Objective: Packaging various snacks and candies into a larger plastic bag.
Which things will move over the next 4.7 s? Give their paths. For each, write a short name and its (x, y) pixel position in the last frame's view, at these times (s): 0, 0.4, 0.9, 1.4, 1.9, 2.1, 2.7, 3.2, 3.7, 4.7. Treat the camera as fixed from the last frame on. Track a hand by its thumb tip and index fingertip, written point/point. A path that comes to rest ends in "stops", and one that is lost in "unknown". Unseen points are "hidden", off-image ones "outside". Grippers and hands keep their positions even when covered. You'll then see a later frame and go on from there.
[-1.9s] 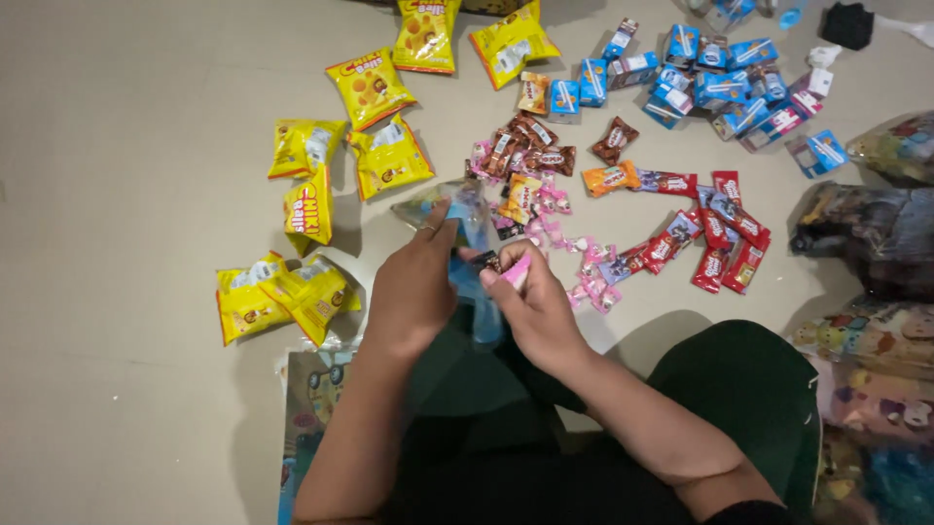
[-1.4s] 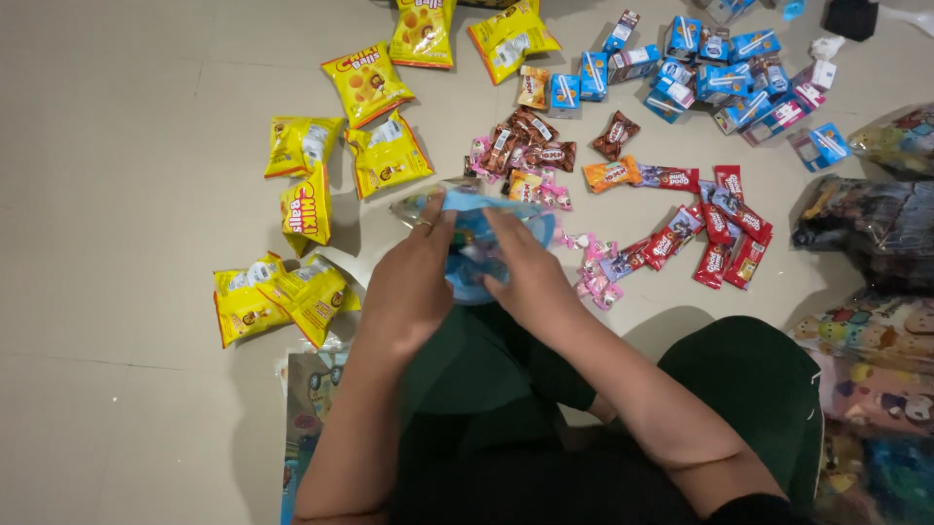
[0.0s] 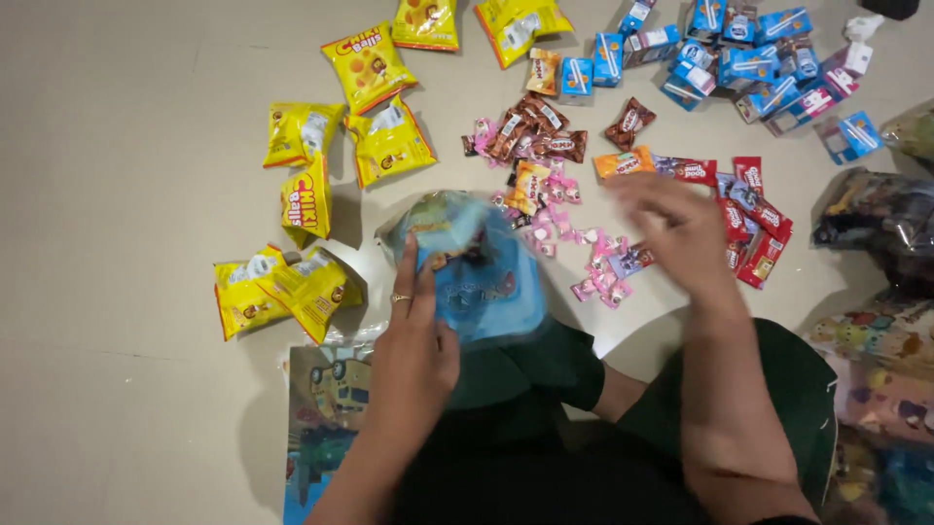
blue Tayo plastic bag: (467, 270) (475, 272) (473, 277) (461, 285) (471, 279) (427, 261) (868, 140) outside (835, 281) (835, 281)
red and purple snack packet: (685, 231) (682, 228) (680, 182) (466, 257) (442, 266) hidden hidden hidden hidden hidden
blue Tayo plastic bag: (321, 430) (321, 430) (321, 430) (321, 430) (321, 430) (321, 430) (321, 430) (321, 430) (321, 430) (343, 473)
left hand: (439, 327)/(432, 253) (447, 332)/(438, 257) (435, 327)/(427, 258) (436, 323)/(423, 254) (433, 329)/(419, 251) (405, 316)/(389, 252) (450, 322)/(431, 284) (451, 322)/(424, 284) (446, 319)/(415, 282) (324, 416)/(306, 414)
right hand: (619, 209)/(611, 196) (656, 242)/(688, 221) (695, 209)/(701, 217) (481, 288)/(486, 264) (513, 289)/(519, 218) (482, 252)/(466, 234) (903, 205)/(880, 191) outside (865, 277)/(923, 275) (753, 285)/(761, 275)

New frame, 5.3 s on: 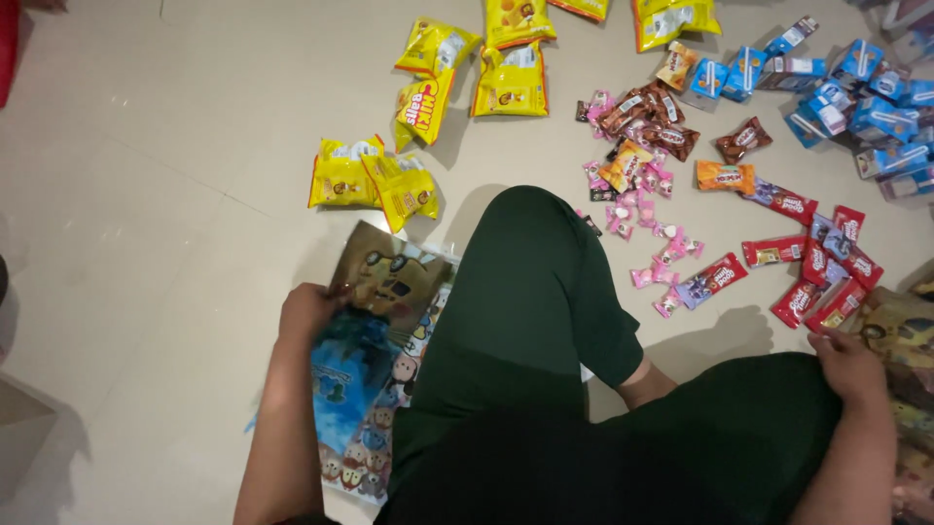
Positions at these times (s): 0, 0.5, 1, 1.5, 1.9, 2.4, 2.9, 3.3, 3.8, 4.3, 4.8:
blue Tayo plastic bag: (365, 343) (478, 179) (569, 171) (491, 263) (454, 270) (456, 207) (548, 173) (491, 152) (466, 118) (511, 67) (603, 65)
yellow Chiki Balls bag: (511, 80) (511, 80) (511, 80) (511, 80) (511, 80) (511, 80) (511, 80) (511, 80) (504, 99) (697, 140) (652, 224)
left hand: (350, 297)/(335, 303) (414, 217)/(432, 212) (433, 182)/(437, 170) (604, 384)/(591, 294) (560, 329)/(568, 270) (500, 255)/(514, 215) (536, 272)/(576, 255) (466, 257)/(489, 217) (476, 245)/(492, 218) (515, 220)/(529, 153) (573, 241)/(597, 154)
right hand: (810, 335)/(817, 328) (720, 311)/(726, 286) (624, 306)/(623, 300) (610, 322)/(621, 332) (624, 310)/(636, 326) (613, 289)/(607, 285) (622, 270)/(615, 280) (571, 136)/(571, 139) (503, 94)/(519, 92) (725, 142)/(738, 143) (642, 258)/(704, 213)

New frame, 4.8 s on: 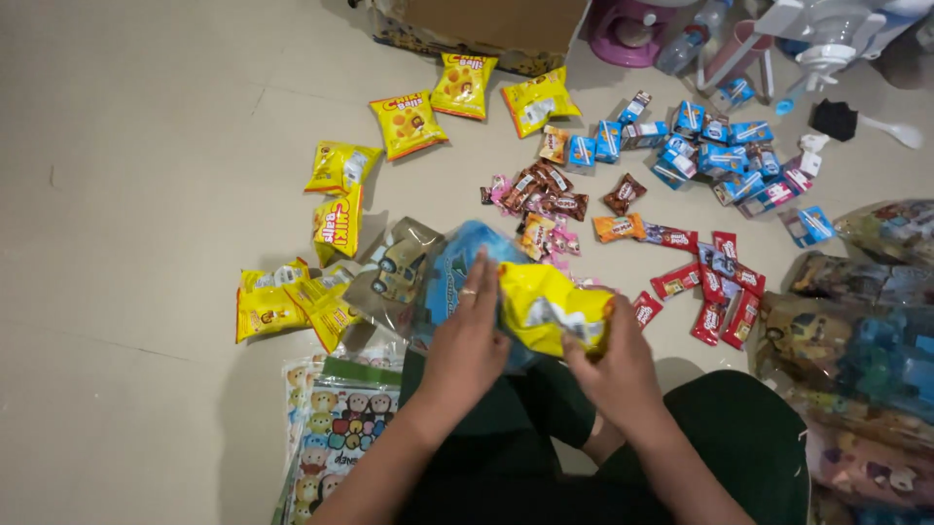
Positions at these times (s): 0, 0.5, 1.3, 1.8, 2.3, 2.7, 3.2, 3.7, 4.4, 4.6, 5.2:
blue Tayo plastic bag: (435, 280) (501, 278) (518, 192) (491, 205) (552, 240) (554, 211) (546, 261) (528, 279) (526, 286) (524, 288) (506, 250)
yellow Chiki Balls bag: (555, 309) (573, 311) (514, 239) (498, 228) hidden hidden hidden hidden hidden hidden hidden
small blue milk carton: (674, 168) (674, 168) (674, 168) (674, 168) (676, 167) (662, 194) (682, 261) (570, 302) (539, 282) (532, 280) hidden
left hand: (493, 338)/(492, 260) (534, 380)/(561, 307) (497, 215)/(514, 137) (465, 197)/(466, 132) (524, 257)/(561, 198) (522, 226)/(537, 202) (518, 276)/(543, 243) (523, 307)/(545, 240) (494, 315)/(520, 248) (491, 305)/(511, 241) (466, 266)/(473, 214)
right hand: (558, 338)/(596, 288) (557, 331)/(580, 304) (524, 206)/(541, 212) (590, 195)/(590, 201) (645, 192)/(665, 172) (656, 212)/(671, 201) (672, 281)/(674, 240) (554, 320)/(571, 284) (542, 320)/(558, 273) (539, 315)/(550, 263) (619, 255)/(627, 237)

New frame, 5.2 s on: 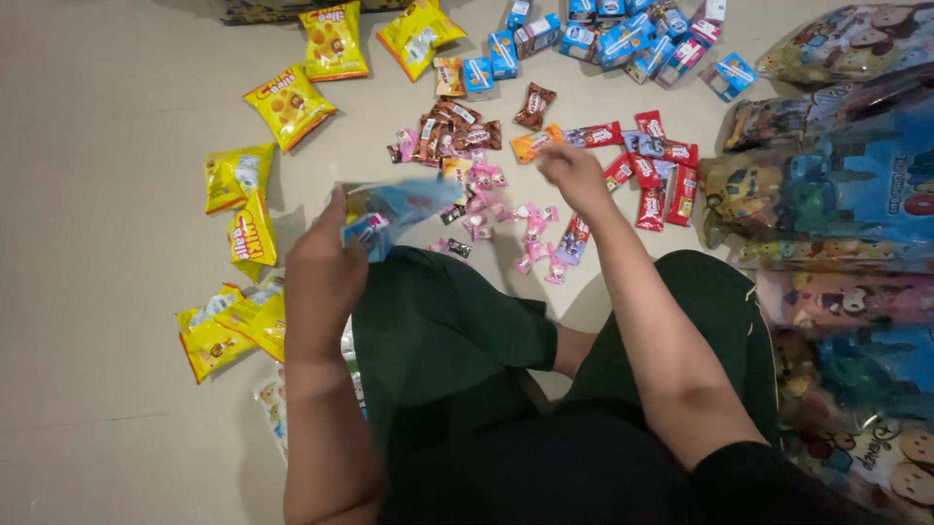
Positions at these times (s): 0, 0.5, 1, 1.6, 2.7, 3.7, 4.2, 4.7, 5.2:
blue Tayo plastic bag: (391, 211) (404, 256) (425, 234) (427, 225) (345, 207) (364, 232) (364, 234) (348, 236) (355, 236)
red and purple snack packet: (574, 239) (570, 227) (513, 226) (423, 209) hidden hidden hidden hidden hidden
small pink wrapped candies: hidden hidden hidden hidden hidden (499, 242) (482, 239) (361, 230) (374, 237)
left hand: (353, 242)/(342, 185) (370, 292)/(360, 212) (410, 270)/(416, 197) (413, 267)/(406, 193) (299, 259)/(275, 194) (333, 282)/(324, 213) (333, 288)/(321, 214) (337, 283)/(310, 213) (346, 286)/(319, 220)
right hand: (532, 173)/(536, 151) (564, 236)/(588, 225) (527, 244)/(528, 215) (428, 299)/(417, 237) (357, 140)/(368, 154) (496, 249)/(498, 243) (483, 240)/(494, 239) (375, 249)/(374, 203) (366, 259)/(367, 206)

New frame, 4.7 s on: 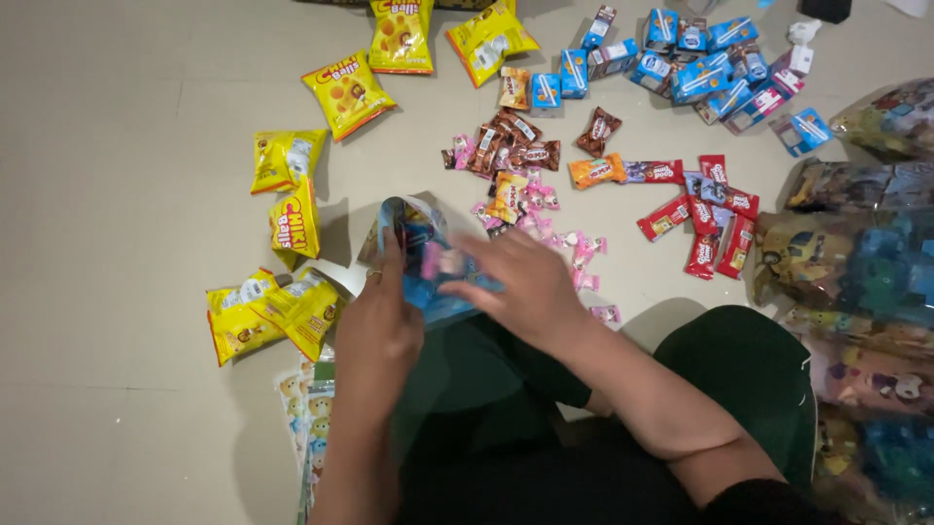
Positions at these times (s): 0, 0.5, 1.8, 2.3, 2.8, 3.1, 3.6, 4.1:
blue Tayo plastic bag: (423, 262) (426, 261) (437, 266) (433, 262) (455, 248) (441, 204) (517, 261) (562, 248)
small pink wrapped candies: (442, 261) (457, 273) hidden hidden hidden hidden hidden hidden
orange snack packet: (597, 171) (597, 171) (603, 211) (467, 288) (436, 274) hidden hidden hidden
left hand: (405, 309)/(389, 234) (411, 312)/(393, 240) (413, 315)/(407, 231) (417, 297)/(396, 221) (408, 311)/(417, 236) (401, 205)/(437, 160) (540, 228)/(622, 155) (595, 237)/(692, 151)
right hand: (452, 282)/(462, 236) (443, 292)/(459, 242) (608, 200)/(610, 212) (475, 315)/(488, 283) (517, 246)/(500, 225) (537, 252)/(544, 212) (512, 301)/(542, 244) (525, 298)/(581, 254)

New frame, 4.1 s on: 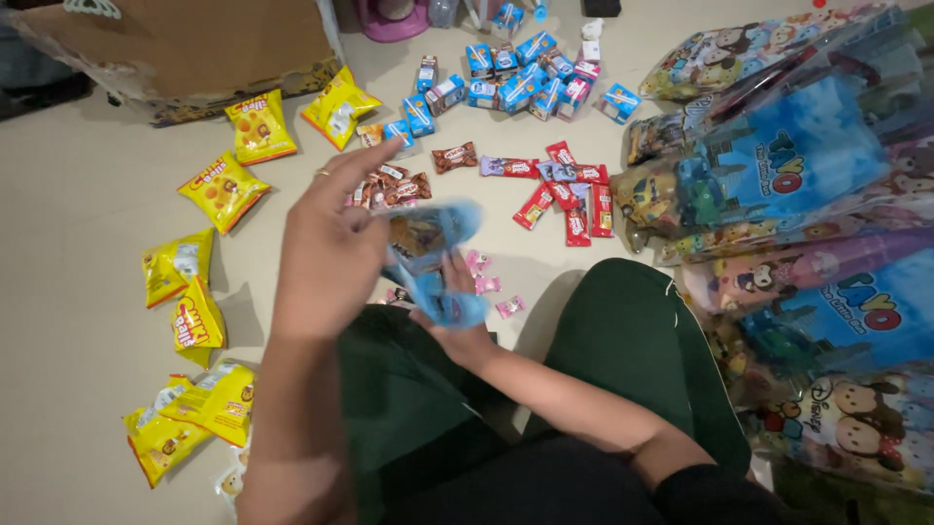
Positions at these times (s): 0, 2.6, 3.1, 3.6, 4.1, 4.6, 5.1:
blue Tayo plastic bag: (432, 260) (754, 53) (707, 70) stops
Disney Tsum Tsum plastic bag: (297, 503) (297, 503) (297, 503) (297, 503) (297, 503) (297, 503) outside
left hand: (369, 232)/(403, 144) (367, 338)/(326, 313) (363, 337)/(327, 307) (366, 337)/(343, 310) (524, 407)/(527, 376) outside outside
right hand: (415, 313)/(446, 259) (808, 45)/(833, 37) (592, 270)/(595, 269) (586, 263)/(597, 258) (578, 263)/(601, 265) (581, 257)/(608, 245) (585, 245)/(610, 223)

